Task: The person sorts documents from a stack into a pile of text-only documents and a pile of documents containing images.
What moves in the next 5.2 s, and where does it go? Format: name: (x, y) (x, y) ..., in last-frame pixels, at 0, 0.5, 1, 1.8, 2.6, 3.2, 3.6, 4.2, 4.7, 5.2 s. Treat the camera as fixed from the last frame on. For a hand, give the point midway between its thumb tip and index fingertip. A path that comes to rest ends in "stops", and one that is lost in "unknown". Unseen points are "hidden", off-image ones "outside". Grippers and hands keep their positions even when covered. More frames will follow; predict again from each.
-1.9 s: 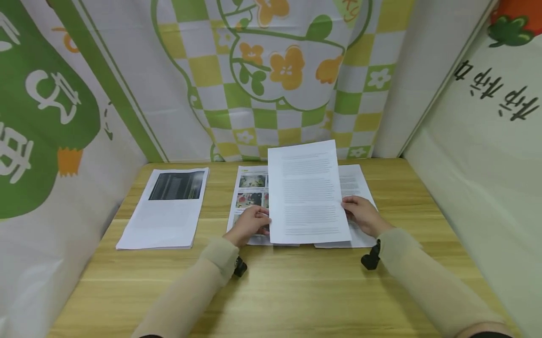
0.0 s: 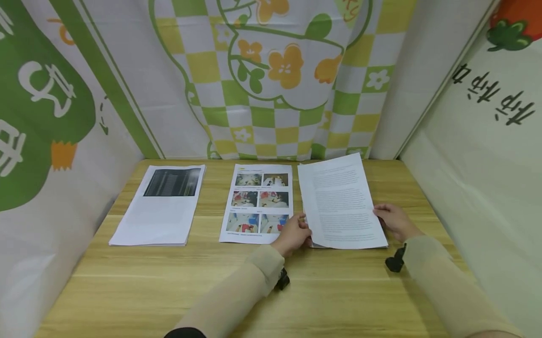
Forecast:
left hand: (312, 222) (310, 221) (311, 222) (307, 217) (251, 201) (205, 202) (174, 201) (143, 210) (130, 214) (127, 215)
right hand: (375, 210) (375, 212) (375, 211) (374, 204) (315, 198) (279, 203) (250, 205) (221, 213) (210, 217) (202, 221)

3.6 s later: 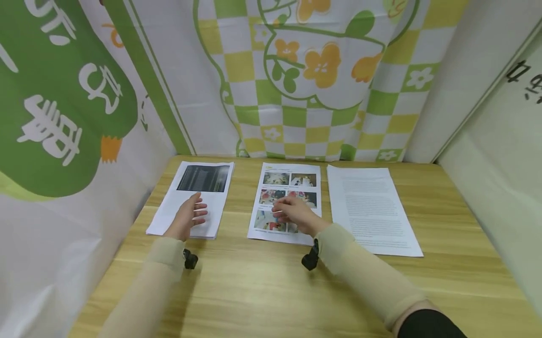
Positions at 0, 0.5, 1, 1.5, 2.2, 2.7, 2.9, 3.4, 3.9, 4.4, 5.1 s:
sheet with one dark image: (195, 196) (195, 196) (195, 196) (195, 196) (196, 197) (197, 196) (198, 196) (204, 198) (202, 204) (203, 212) (210, 206)
left hand: (206, 197) (176, 203) (165, 206) (162, 208) (161, 210) (165, 208) (166, 206) (170, 212) (173, 216) (176, 218) (184, 221)
right hand: (278, 204) (250, 210) (238, 214) (231, 218) (224, 222) (223, 220) (224, 219) (230, 220) (237, 221) (242, 223) (248, 218)

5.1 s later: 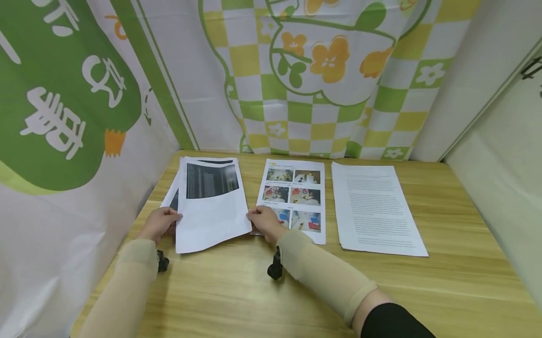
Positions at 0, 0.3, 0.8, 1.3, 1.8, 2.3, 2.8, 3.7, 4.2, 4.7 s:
sheet with one dark image: (213, 203) (214, 197) (226, 193) (238, 197) (248, 196) (262, 194) (277, 193) (291, 197) stops
left hand: (187, 216) (187, 213) (198, 208) (210, 207) (219, 206) (232, 202) (247, 200) (261, 199) stops
right hand: (251, 215) (255, 215) (266, 209) (277, 208) (287, 206) (301, 205) (316, 206) (329, 211) stops

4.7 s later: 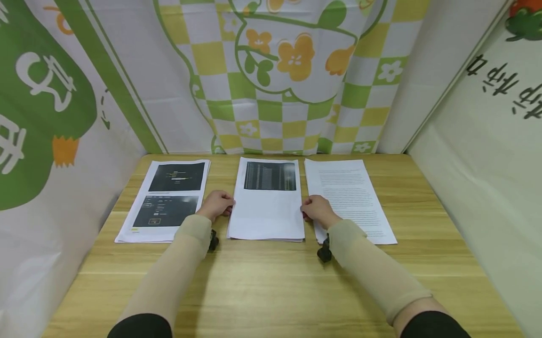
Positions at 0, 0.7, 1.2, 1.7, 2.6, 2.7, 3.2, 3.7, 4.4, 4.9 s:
left hand: (239, 201) (239, 202) (237, 201) (219, 195) (175, 198) (170, 198) (145, 205) (133, 210) stops
right hand: (306, 208) (306, 207) (306, 208) (293, 202) (249, 204) (245, 205) (227, 213) (216, 218) (206, 222) (206, 218)

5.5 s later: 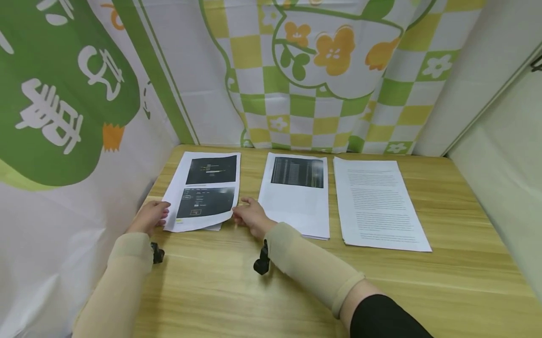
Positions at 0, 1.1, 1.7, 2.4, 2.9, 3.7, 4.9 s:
sheet with two dark images: (204, 189) (204, 195) (206, 194) (205, 202) (206, 205) (210, 201) (232, 193)
left hand: (173, 204) (176, 210) (173, 212) (174, 214) (178, 219) (179, 214) (203, 205)
right hand: (241, 204) (240, 208) (243, 206) (245, 211) (245, 210) (248, 215) (273, 206)

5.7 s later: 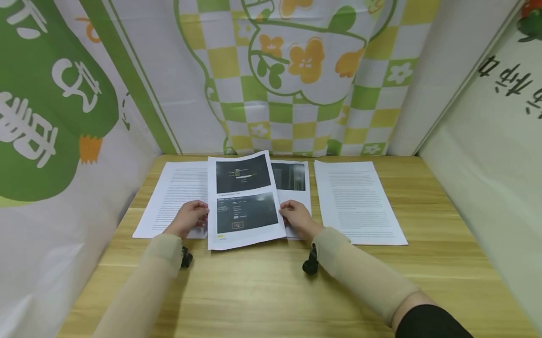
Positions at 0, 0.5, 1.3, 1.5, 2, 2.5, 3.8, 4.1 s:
sheet with two dark images: (245, 197) (257, 194) (270, 189) (272, 189) (277, 187) (279, 193) stops
left hand: (214, 208) (226, 202) (239, 196) (242, 195) (246, 201) (248, 202) (248, 206) (248, 207)
right hand: (283, 209) (295, 208) (307, 205) (309, 205) (314, 206) stops

